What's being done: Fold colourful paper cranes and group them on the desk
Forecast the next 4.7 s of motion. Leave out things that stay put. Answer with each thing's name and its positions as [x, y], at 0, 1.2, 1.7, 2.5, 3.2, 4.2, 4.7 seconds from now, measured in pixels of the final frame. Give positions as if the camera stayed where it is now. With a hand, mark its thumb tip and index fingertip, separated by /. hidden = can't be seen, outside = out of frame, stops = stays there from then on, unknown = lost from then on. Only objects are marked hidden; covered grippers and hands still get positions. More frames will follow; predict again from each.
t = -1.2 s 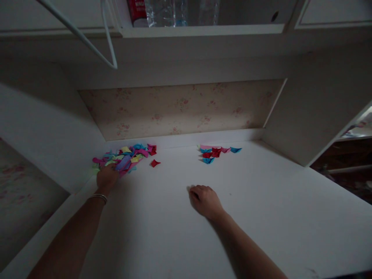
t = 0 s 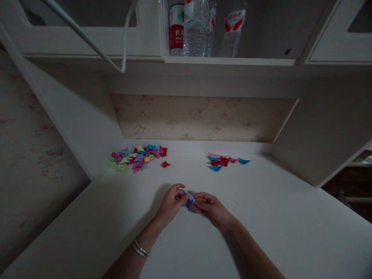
lavender paper crane: [190, 201] [192, 200] [191, 201] [191, 200] [190, 199] [217, 178] [219, 178]
left hand: [189, 195]/[185, 187] [190, 198]/[189, 198] [189, 199]/[189, 203] [188, 197]/[188, 197] [189, 197]/[188, 199] [215, 175]/[216, 176] [217, 175]/[217, 176]
right hand: [196, 203]/[194, 198] [196, 197]/[192, 198] [197, 199]/[193, 201] [196, 200]/[192, 202] [196, 199]/[193, 200] [192, 214]/[189, 220] [191, 216]/[191, 220]

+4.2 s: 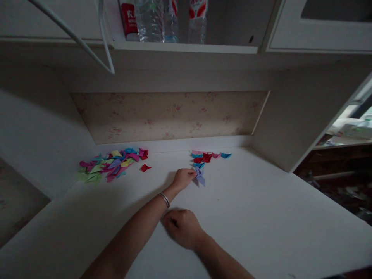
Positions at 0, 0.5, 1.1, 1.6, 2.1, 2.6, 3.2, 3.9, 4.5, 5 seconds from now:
left hand: [196, 173]/[197, 174] [198, 174]/[199, 174] [197, 177]/[198, 178] [180, 188]/[183, 189] [161, 204]/[167, 206] [161, 206]/[166, 211] [161, 205]/[166, 209] [162, 206]/[167, 209] [159, 202]/[164, 202] unknown
right hand: [169, 221]/[166, 228] [169, 223]/[169, 228] [168, 222]/[167, 228] [169, 220]/[166, 227] [158, 221]/[157, 219] [158, 223]/[156, 225] [157, 223]/[155, 226] [157, 224]/[155, 228] [128, 173]/[126, 172] [116, 166]/[116, 161]

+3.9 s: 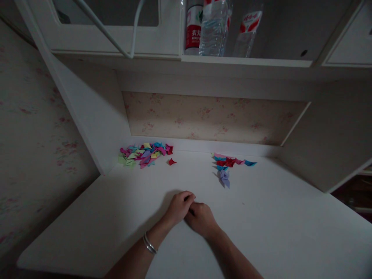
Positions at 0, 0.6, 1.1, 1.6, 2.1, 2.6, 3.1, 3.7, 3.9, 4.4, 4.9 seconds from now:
blue paper crane: [157, 145] [157, 145] [157, 145] [154, 145] [189, 174] [195, 193] stops
right hand: [188, 210]/[185, 214] [162, 162]/[160, 162] [149, 155]/[148, 151] [154, 147]/[155, 142] [193, 174]/[191, 172] [201, 191]/[202, 186] [199, 192]/[197, 190] [200, 191]/[198, 191] [200, 190]/[198, 190] [200, 191]/[200, 191] [202, 191]/[202, 190]

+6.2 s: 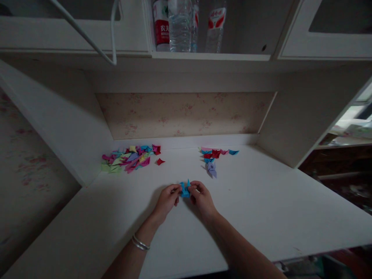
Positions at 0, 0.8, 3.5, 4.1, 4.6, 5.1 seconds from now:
blue paper crane: [185, 190] [185, 191] [220, 169] stops
left hand: [182, 187]/[184, 190] [183, 189]/[184, 191] [218, 168]/[218, 169] [195, 167]/[192, 170] [181, 186]/[178, 192] [178, 188]/[176, 196]
right hand: [189, 186]/[191, 185] [190, 185]/[191, 185] [196, 187]/[193, 186] [191, 190]/[190, 189] [187, 189]/[186, 192] [185, 194]/[185, 196]

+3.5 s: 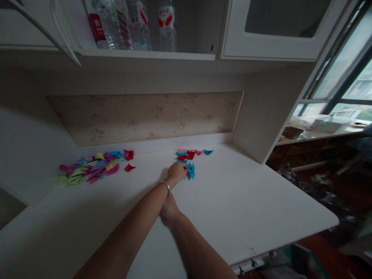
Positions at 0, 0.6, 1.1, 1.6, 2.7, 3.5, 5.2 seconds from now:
left hand: [187, 170]/[187, 170] [158, 172]/[156, 174] [136, 194]/[135, 201] [133, 197]/[133, 205] [131, 196]/[135, 202] [130, 195]/[135, 202] [122, 184]/[129, 198]
right hand: [153, 193]/[154, 192] [149, 197]/[149, 196] [144, 197]/[146, 199] [141, 203]/[144, 205] [141, 205]/[142, 206] [141, 205]/[143, 206] [116, 167]/[123, 167]

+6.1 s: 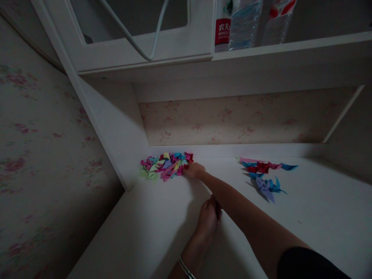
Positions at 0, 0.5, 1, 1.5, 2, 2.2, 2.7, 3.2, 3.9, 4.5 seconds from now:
red paper crane: [187, 167] [189, 168] [190, 167] [190, 168] [215, 191] [230, 216] [236, 214] [234, 211] stops
left hand: [213, 192]/[220, 209] [212, 194]/[218, 207] [216, 196]/[220, 209] [213, 194]/[220, 208] [211, 193]/[211, 196] [225, 201]/[219, 195] [234, 214]/[231, 214] [231, 210]/[227, 210] stops
right hand: [183, 169]/[188, 167] [195, 167]/[194, 170] [195, 173]/[192, 164] [189, 169]/[190, 168] [221, 194]/[217, 197] [241, 217]/[235, 220] [247, 215]/[240, 215] [244, 217]/[239, 220] [247, 213]/[240, 213] [246, 213]/[239, 213]

